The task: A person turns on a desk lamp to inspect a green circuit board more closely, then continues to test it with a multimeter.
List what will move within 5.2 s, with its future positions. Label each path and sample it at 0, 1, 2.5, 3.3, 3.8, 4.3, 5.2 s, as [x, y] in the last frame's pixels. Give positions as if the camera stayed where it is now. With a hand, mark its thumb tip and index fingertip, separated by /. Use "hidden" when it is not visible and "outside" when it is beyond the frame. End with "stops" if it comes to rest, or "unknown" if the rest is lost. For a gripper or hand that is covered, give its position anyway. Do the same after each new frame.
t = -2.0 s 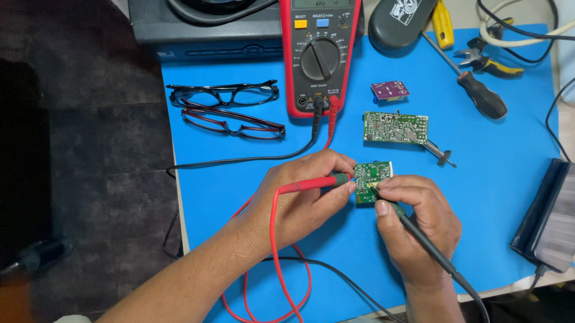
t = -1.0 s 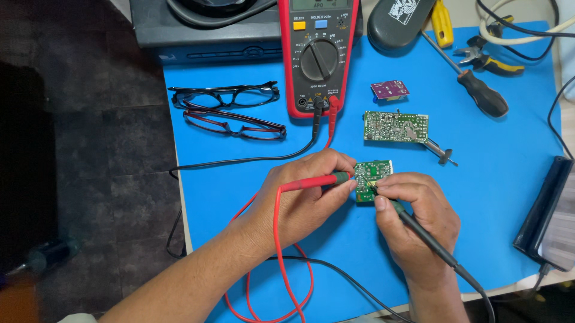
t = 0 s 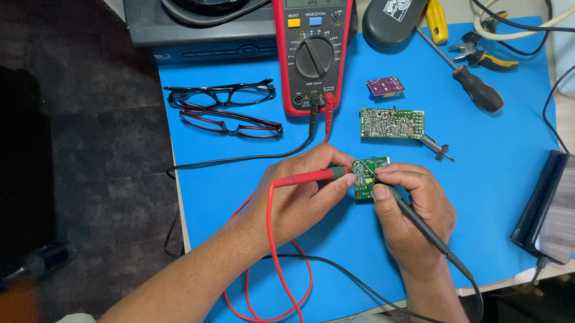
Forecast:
red multimeter probe: [313, 177] [323, 177] [320, 166] [320, 167] stops
left hand: [351, 180]/[348, 174] [363, 175]/[358, 172] stops

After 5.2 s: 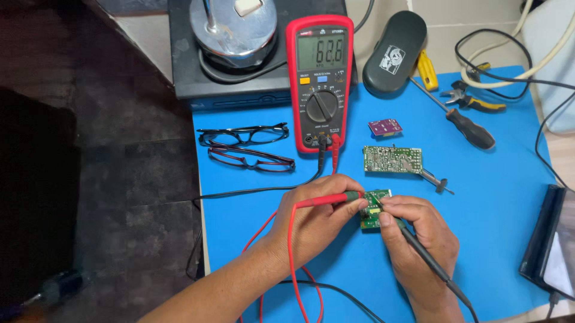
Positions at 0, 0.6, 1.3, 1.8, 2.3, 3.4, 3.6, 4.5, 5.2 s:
red multimeter probe: [331, 199] [329, 199] [330, 200] [331, 201] [329, 206] [333, 214] [334, 213] [188, 253] outside
black multimeter probe: [417, 247] [416, 246] [418, 245] [426, 245] [423, 250] [410, 253] [410, 253] [374, 309] outside
left hand: [366, 202]/[361, 200] [364, 202]/[359, 201] [365, 203]/[360, 200] [366, 204]/[361, 201] [367, 206]/[365, 198] [369, 214]/[368, 203] [369, 213]/[368, 203] [341, 220]/[337, 184] unknown
right hand: [384, 212]/[385, 208] [383, 212]/[384, 209] [388, 213]/[390, 206] [400, 215]/[402, 204] [396, 224]/[408, 206] [378, 223]/[388, 214] [379, 223]/[388, 214] [325, 296]/[322, 261] [549, 69]/[518, 83]

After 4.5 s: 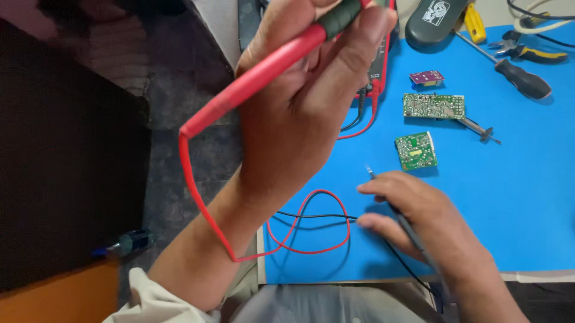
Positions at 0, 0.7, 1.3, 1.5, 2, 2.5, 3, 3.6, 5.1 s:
red multimeter probe: [274, 65] [241, 109] [367, 203] [394, 216] [395, 210] [349, 169] [320, 111] [327, 47] [331, 47]
black multimeter probe: [409, 231] outside outside [551, 202] [497, 184] [469, 201] [493, 138] [372, 69] [367, 80]
left hand: [373, 23]/[372, 4] [340, 18]/outside [402, 178]/[402, 169] [417, 179]/[414, 163] [417, 177]/[409, 162] [390, 163]/[397, 157] [354, 69]/[362, 58] [336, 4]/outside [338, 8]/outside
right hand: [362, 220]/[361, 190] outside [550, 162]/[539, 191] [526, 197]/[481, 216] [442, 166]/[441, 158] [419, 180]/[429, 171] [439, 121]/[432, 119] [356, 54]/[362, 42] [369, 59]/[356, 56]

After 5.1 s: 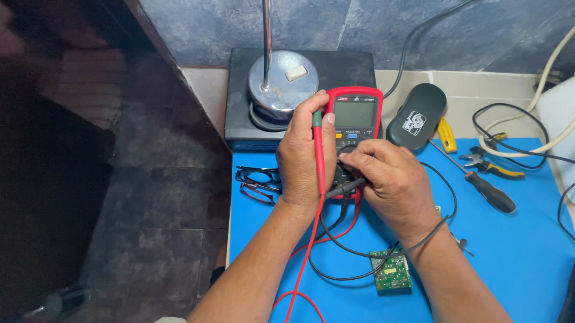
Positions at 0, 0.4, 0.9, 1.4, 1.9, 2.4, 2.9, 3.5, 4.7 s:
black multimeter probe: [352, 186] [354, 183] [355, 186] [353, 184] [357, 180] [357, 179] [358, 175] [357, 176] [349, 175]
right hand: [355, 164]/[343, 162] [356, 164]/[344, 160] [355, 163]/[344, 163] [350, 162]/[347, 161] [347, 159]/[347, 159] [346, 159]/[349, 156] [345, 156]/[356, 155] [344, 158]/[355, 153] [353, 165]/[339, 139]

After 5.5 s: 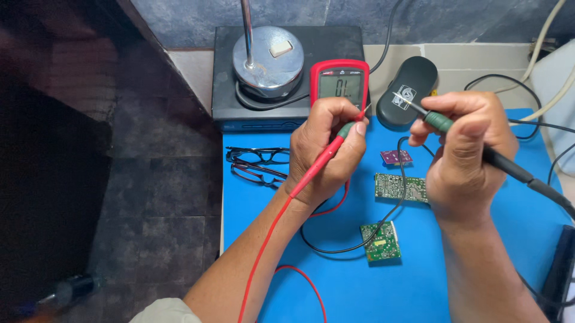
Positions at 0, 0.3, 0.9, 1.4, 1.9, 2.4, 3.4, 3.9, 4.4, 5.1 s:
red multimeter probe: [325, 157] [326, 161] [338, 174] [355, 181] [380, 190] [385, 191] [383, 188] stops
black multimeter probe: [474, 146] [452, 151] [458, 154] [474, 148] [474, 137] [473, 136] [471, 136] [480, 132] [472, 133] [470, 134]
left hand: [359, 129]/[357, 116] [362, 133]/[359, 122] [372, 140]/[367, 131] [385, 149]/[383, 136] [402, 157]/[405, 143] [408, 162]/[407, 147] [406, 158]/[406, 143] stops
right hand: [477, 122]/[430, 108] [427, 111]/[395, 117] [428, 110]/[398, 122] [442, 108]/[412, 123] [441, 106]/[418, 126] [439, 108]/[417, 126] [438, 107]/[416, 125] [454, 100]/[441, 113] [438, 103]/[430, 117] [434, 104]/[427, 118]

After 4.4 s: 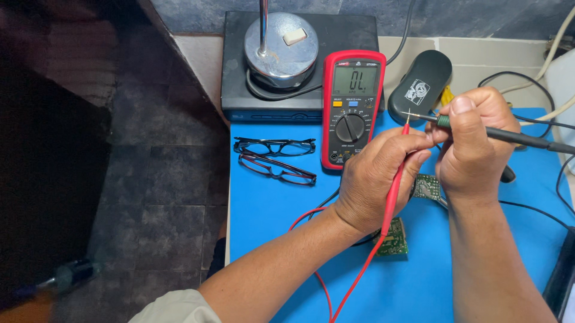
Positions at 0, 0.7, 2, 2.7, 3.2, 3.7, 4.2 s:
right hand: [460, 100]/[450, 115] [455, 101]/[447, 115] [453, 100]/[446, 116] [456, 101]/[447, 115] [473, 100]/[461, 114] [463, 102]/[455, 115] [457, 101]/[449, 116]

